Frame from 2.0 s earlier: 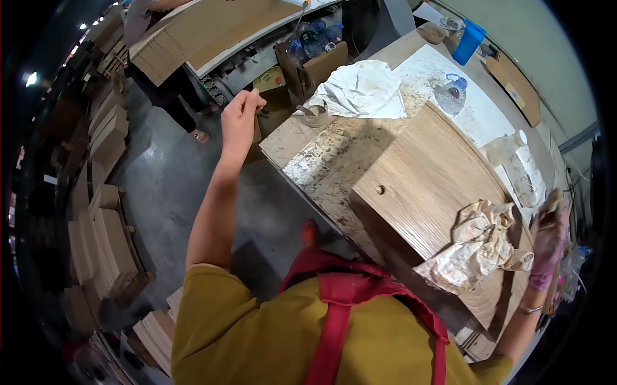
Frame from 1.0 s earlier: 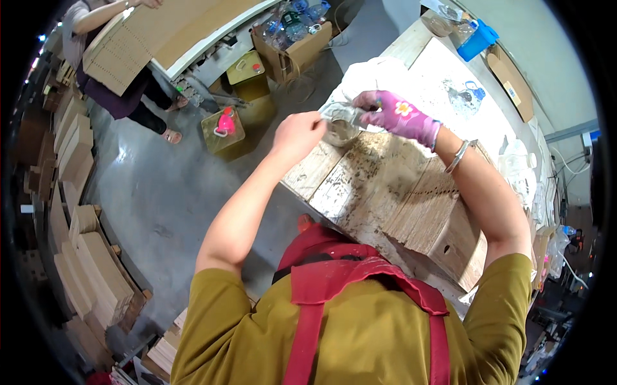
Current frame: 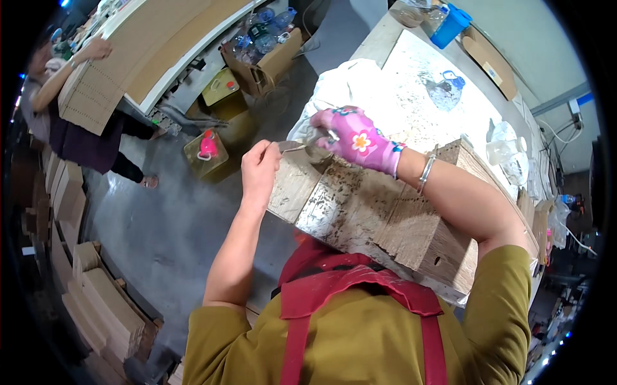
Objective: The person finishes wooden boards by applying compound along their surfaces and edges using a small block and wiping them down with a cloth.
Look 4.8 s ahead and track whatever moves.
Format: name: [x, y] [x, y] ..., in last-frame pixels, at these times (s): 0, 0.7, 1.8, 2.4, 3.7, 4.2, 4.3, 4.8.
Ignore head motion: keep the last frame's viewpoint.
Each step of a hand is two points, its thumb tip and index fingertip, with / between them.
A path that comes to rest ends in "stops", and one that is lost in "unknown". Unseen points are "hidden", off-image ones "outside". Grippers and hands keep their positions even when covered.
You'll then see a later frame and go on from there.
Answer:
small applicator block: [314, 137] [320, 136] [318, 140] [315, 132] [329, 120] [336, 99] [338, 85] [341, 129]
right hand: [322, 140]/[318, 127] [329, 135]/[324, 120] [328, 137]/[325, 125] [328, 131]/[321, 120] [333, 115]/[327, 112] [343, 91]/[331, 96] [354, 76]/[337, 83] [349, 129]/[339, 120]

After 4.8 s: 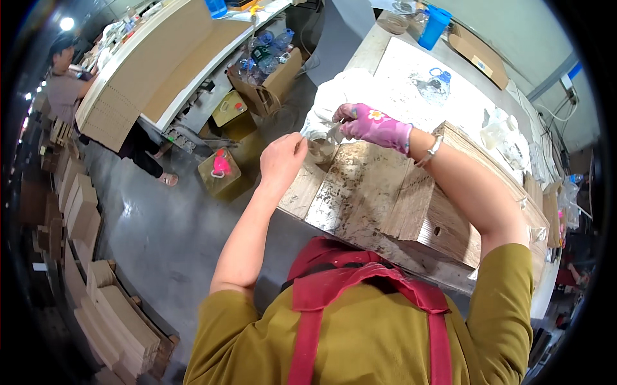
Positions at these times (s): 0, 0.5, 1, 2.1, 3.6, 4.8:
stained white rag: hidden hidden hidden [482, 234] [441, 219] [450, 178]
small applicator block: [336, 131] [321, 131] [332, 107] [527, 164] [497, 153] [543, 265]
left hand: [304, 142]/[298, 147] [306, 139]/[301, 145] [310, 147]/[303, 151] [482, 239]/[482, 220] [437, 215]/[437, 202] [457, 171]/[468, 156]
right hand: [342, 129]/[334, 123] [327, 129]/[321, 122] [340, 100]/[331, 99] [537, 163]/[526, 150] [500, 162]/[491, 148] [543, 271]/[549, 255]

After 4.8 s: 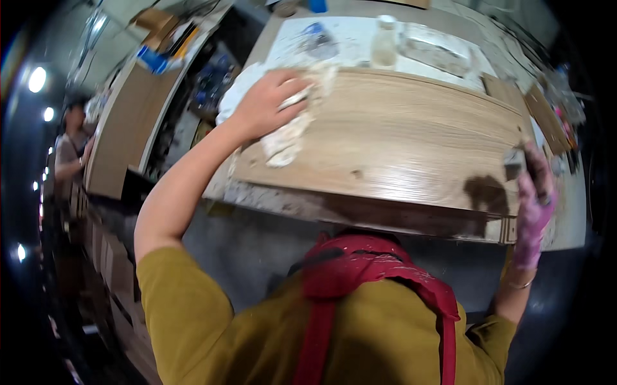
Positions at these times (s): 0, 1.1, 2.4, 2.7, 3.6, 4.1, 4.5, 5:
stained white rag: [294, 116] [293, 119] [514, 197] [446, 177] [302, 176] [260, 170] [283, 86] [502, 124]
small applicator block: [514, 162] [367, 198] [518, 135] [518, 139] [525, 142] [525, 146] [525, 152] [520, 150]
left hand: [299, 105]/[306, 85] [296, 102]/[301, 82] [506, 214]/[522, 193] [421, 203]/[450, 179] [271, 209]/[290, 191] [236, 200]/[249, 176] [284, 72]/[284, 65] [507, 113]/[499, 110]
right hand: [517, 171]/[518, 143] [379, 212]/[365, 199] [535, 141]/[524, 123] [534, 140]/[523, 126] [541, 146]/[529, 130] [540, 149]/[530, 132] [536, 155]/[528, 140] [530, 152]/[522, 137]

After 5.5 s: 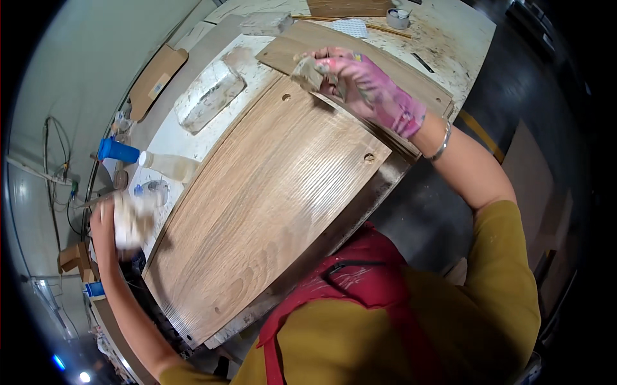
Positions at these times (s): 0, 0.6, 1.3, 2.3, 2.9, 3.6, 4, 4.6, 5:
wooden board: [260, 207] [264, 212] [260, 239] [256, 211] stops
stained white rag: [135, 218] [160, 291] [178, 384] [206, 299] [238, 306] [238, 310] [237, 305] [228, 296] [217, 293]
small applicator block: [308, 74] [305, 75] [328, 18] [175, 201] [147, 268] [151, 267] [156, 256] [208, 137] [286, 44]
left hand: [112, 199]/[117, 200] [142, 289]/[148, 284] [149, 373]/[146, 364] [199, 302]/[181, 295] [234, 307]/[223, 295] [233, 306]/[222, 298] [235, 308]/[223, 296] [217, 311]/[207, 297] [208, 310]/[198, 296]
right hand: [318, 64]/[308, 56] [321, 61]/[307, 56] [366, 9]/[337, 5] [163, 187]/[163, 192] [143, 269]/[138, 262] [150, 270]/[148, 262] [152, 264]/[156, 253] [210, 151]/[218, 142] [291, 56]/[294, 54]

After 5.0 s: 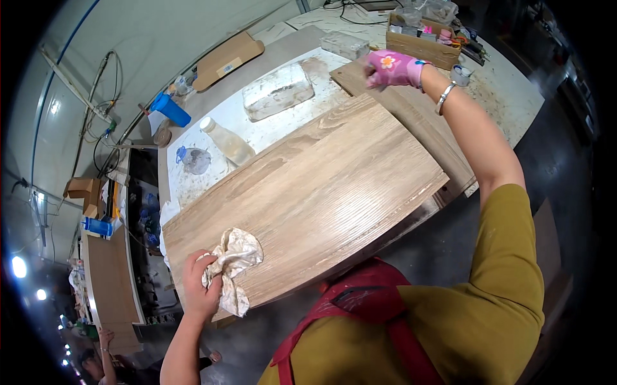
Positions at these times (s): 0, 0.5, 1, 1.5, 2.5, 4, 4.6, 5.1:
stained white rag: [233, 265] [219, 236] [227, 227] [229, 223] [218, 232] [232, 218] [272, 260] [120, 250]
small applicator block: [368, 72] [362, 149] [216, 326] [195, 317] [296, 284] [392, 95] [358, 121] [373, 128]
left hand: [217, 277]/[214, 261] [204, 242]/[200, 225] [215, 227]/[208, 209] [217, 221]/[210, 203] [204, 231]/[199, 214] [215, 223]/[215, 203] [261, 274]/[253, 247] [115, 258]/[117, 250]
right hand: [370, 84]/[371, 83] [375, 138]/[357, 127] [220, 335]/[210, 310] [216, 327]/[190, 321] [312, 292]/[288, 285] [406, 95]/[396, 86] [373, 110]/[351, 105] [385, 121]/[367, 112]

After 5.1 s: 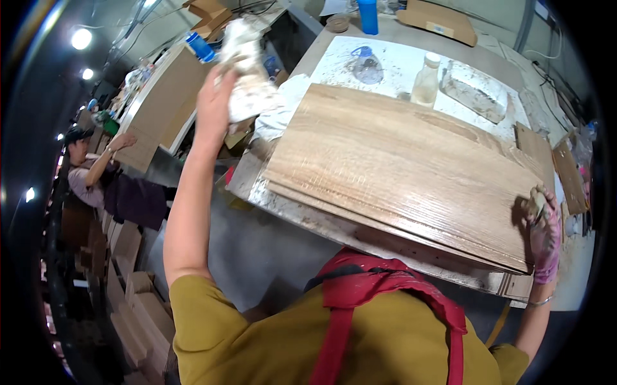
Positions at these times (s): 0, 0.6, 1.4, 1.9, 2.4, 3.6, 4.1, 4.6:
wooden board: [405, 168] [405, 168] [405, 168] [411, 178] [432, 128] [452, 224] [530, 273] [514, 247]
stained white rag: [246, 72] [455, 135] [384, 45] [301, 107] [260, 69] [267, 123] [539, 157] [527, 145]
small applicator block: [537, 204] [530, 232] [560, 210] [560, 193] hidden [541, 303] [493, 375] [511, 339]
left hand: [234, 75]/[239, 70] [469, 123]/[459, 117] [389, 24]/[385, 30] [305, 94]/[299, 104] [249, 51]/[262, 52] [281, 90]/[291, 84] [550, 159]/[544, 158] [538, 145]/[536, 141]
right hand: [549, 211]/[541, 189] [537, 241]/[536, 219] [566, 223]/[567, 201] [570, 213]/[565, 184] unknown

